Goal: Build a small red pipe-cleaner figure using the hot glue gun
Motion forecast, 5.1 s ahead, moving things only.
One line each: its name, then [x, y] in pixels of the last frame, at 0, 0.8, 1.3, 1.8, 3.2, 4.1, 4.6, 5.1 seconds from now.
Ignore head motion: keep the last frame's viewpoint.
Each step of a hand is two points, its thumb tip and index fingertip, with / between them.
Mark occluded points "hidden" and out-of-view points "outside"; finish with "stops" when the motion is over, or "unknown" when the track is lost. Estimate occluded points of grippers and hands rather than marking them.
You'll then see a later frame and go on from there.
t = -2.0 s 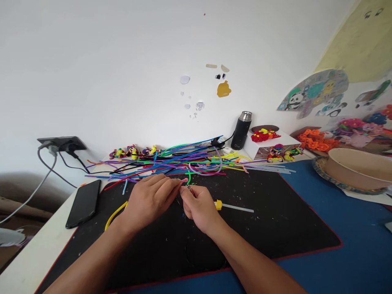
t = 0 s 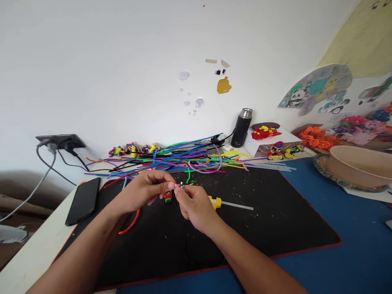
pink curled pipe cleaner: [176, 186] [156, 200] [153, 200] [177, 174] [183, 175] [183, 177] [182, 179] [166, 174]
pink lighter: [182, 185] [182, 187] [180, 188] [192, 180] [197, 176] [196, 177] [196, 177] [198, 172]
left hand: [179, 185]/[174, 192] [181, 181]/[174, 187] [177, 178]/[171, 186] [172, 177]/[172, 179] [179, 180]/[181, 182] [180, 182]/[182, 186] [182, 182]/[177, 192] [170, 174]/[164, 185]
right hand: [170, 188]/[186, 203] [170, 189]/[185, 203] [171, 187]/[183, 203] [181, 177]/[187, 189] [185, 175]/[185, 178] [185, 177]/[185, 179] [185, 177]/[185, 180] [201, 168]/[196, 175]

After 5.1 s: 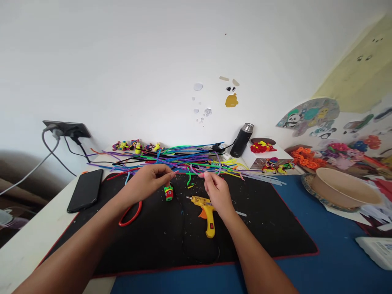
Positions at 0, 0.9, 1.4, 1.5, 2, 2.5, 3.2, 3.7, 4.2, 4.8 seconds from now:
pink curled pipe cleaner: [174, 173] [119, 207] [84, 229] [84, 230] [83, 233] [92, 240] [103, 229] [123, 217] [137, 181] hidden
pink lighter: [202, 176] [213, 191] stops
red and yellow scissors: [130, 212] [130, 212] [130, 212] [130, 212] [125, 203] [132, 201] [129, 215] [149, 209] [156, 210] [148, 223]
left hand: [179, 174]/[170, 184] [142, 184]/[134, 195] [106, 197]/[105, 209] [106, 198]/[105, 210] [98, 200]/[107, 207] [106, 198]/[114, 212] [120, 195]/[130, 201] [140, 183]/[139, 198] [136, 180]/[132, 191] [134, 185]/[128, 195]
right hand: [206, 172]/[198, 177] [163, 207]/[163, 205] [128, 211]/[129, 208] [125, 210]/[128, 206] [119, 211]/[128, 208] [111, 213]/[129, 206] [115, 240]/[133, 225] [134, 213]/[143, 205] [154, 210]/[150, 208] [140, 224]/[142, 222]

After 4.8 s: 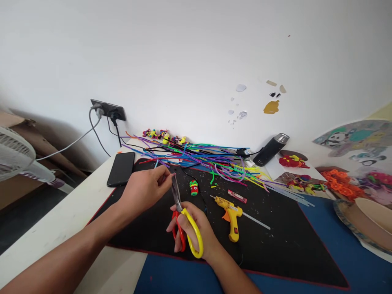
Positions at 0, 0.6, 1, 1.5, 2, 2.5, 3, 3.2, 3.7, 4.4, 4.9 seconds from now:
pink curled pipe cleaner: hidden hidden hidden hidden hidden hidden [157, 200] [158, 200] [152, 196] [149, 179] hidden
red and yellow scissors: [182, 214] [184, 212] [184, 211] [183, 210] [181, 209] [181, 206] [182, 207] [182, 206] [183, 209] [161, 223] [144, 222]
left hand: [172, 175]/[164, 183] [173, 185]/[166, 192] [173, 186]/[167, 192] [173, 187]/[168, 193] [171, 187]/[168, 191] [174, 185]/[170, 190] [173, 186]/[170, 190] [174, 186]/[171, 190] [167, 181]/[164, 186] [167, 172]/[168, 173] [174, 186]/[178, 186]
right hand: [179, 213]/[172, 211] [179, 210]/[173, 209] [180, 208]/[173, 209] [179, 209]/[173, 210] [176, 206]/[172, 210] [173, 194]/[172, 205] [172, 197]/[173, 206] [171, 200]/[173, 208] [169, 204]/[171, 208] [144, 230]/[156, 223] [144, 228]/[149, 215]

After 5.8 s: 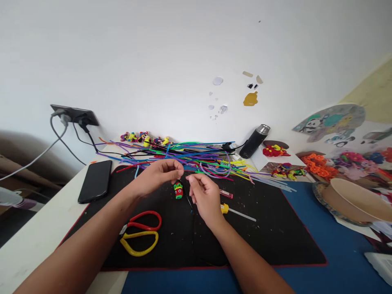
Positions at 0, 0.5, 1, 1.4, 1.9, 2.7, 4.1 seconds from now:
left hand: [187, 173]/[181, 175] [202, 179]/[195, 182] [205, 178]/[198, 181] stops
right hand: [189, 176]/[186, 181] [204, 177]/[199, 180] [204, 179]/[200, 179] [205, 178]/[203, 179] [202, 180]/[202, 179] [204, 179]/[203, 180] [204, 178]/[200, 177]

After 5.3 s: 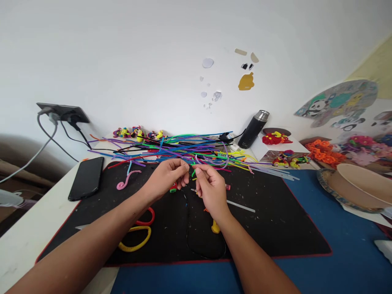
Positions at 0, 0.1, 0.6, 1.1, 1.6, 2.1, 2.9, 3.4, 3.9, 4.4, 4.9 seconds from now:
left hand: [194, 168]/[187, 176] [195, 168]/[187, 176] [195, 170]/[187, 176] [193, 175]/[188, 180] [174, 209]/[174, 214] [173, 208]/[171, 212] [172, 219]/[174, 222] [172, 211]/[174, 214] [168, 203]/[168, 205] [160, 197]/[160, 200] [164, 202]/[162, 205]
right hand: [196, 168]/[192, 169] [196, 168]/[192, 168] [196, 168]/[192, 169] [197, 167]/[193, 168] [192, 175]/[187, 175] [207, 186]/[202, 187] [226, 220]/[223, 222] [224, 221]/[220, 224] [226, 222]/[221, 224] [226, 224]/[221, 225] [225, 226]/[219, 226]

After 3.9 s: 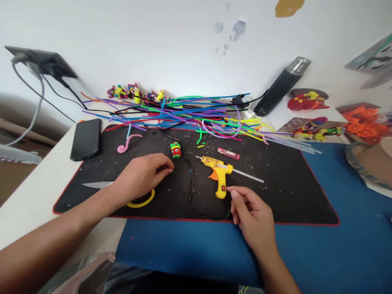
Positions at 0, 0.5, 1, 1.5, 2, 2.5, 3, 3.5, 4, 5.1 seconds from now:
yellow hot glue gun: [220, 171] [220, 171] [220, 171] [220, 171] [220, 171] [220, 172] [228, 169] [234, 183] [219, 161] [213, 164]
left hand: [170, 169]/[171, 171] [162, 163]/[162, 165] [166, 167]/[165, 170] [166, 167]/[166, 171] [170, 168]/[169, 172] [223, 198]/[212, 196] [236, 198]/[226, 204] [213, 211]/[211, 216] [164, 153]/[182, 143] [172, 153]/[181, 148]
right hand: [232, 191]/[225, 192] [231, 192]/[225, 192] [230, 194]/[223, 193] [229, 195]/[223, 194] [231, 192]/[225, 192] [227, 188]/[222, 187] [234, 192]/[226, 192] [232, 181]/[220, 191] [221, 157]/[205, 166] [203, 163]/[198, 170]

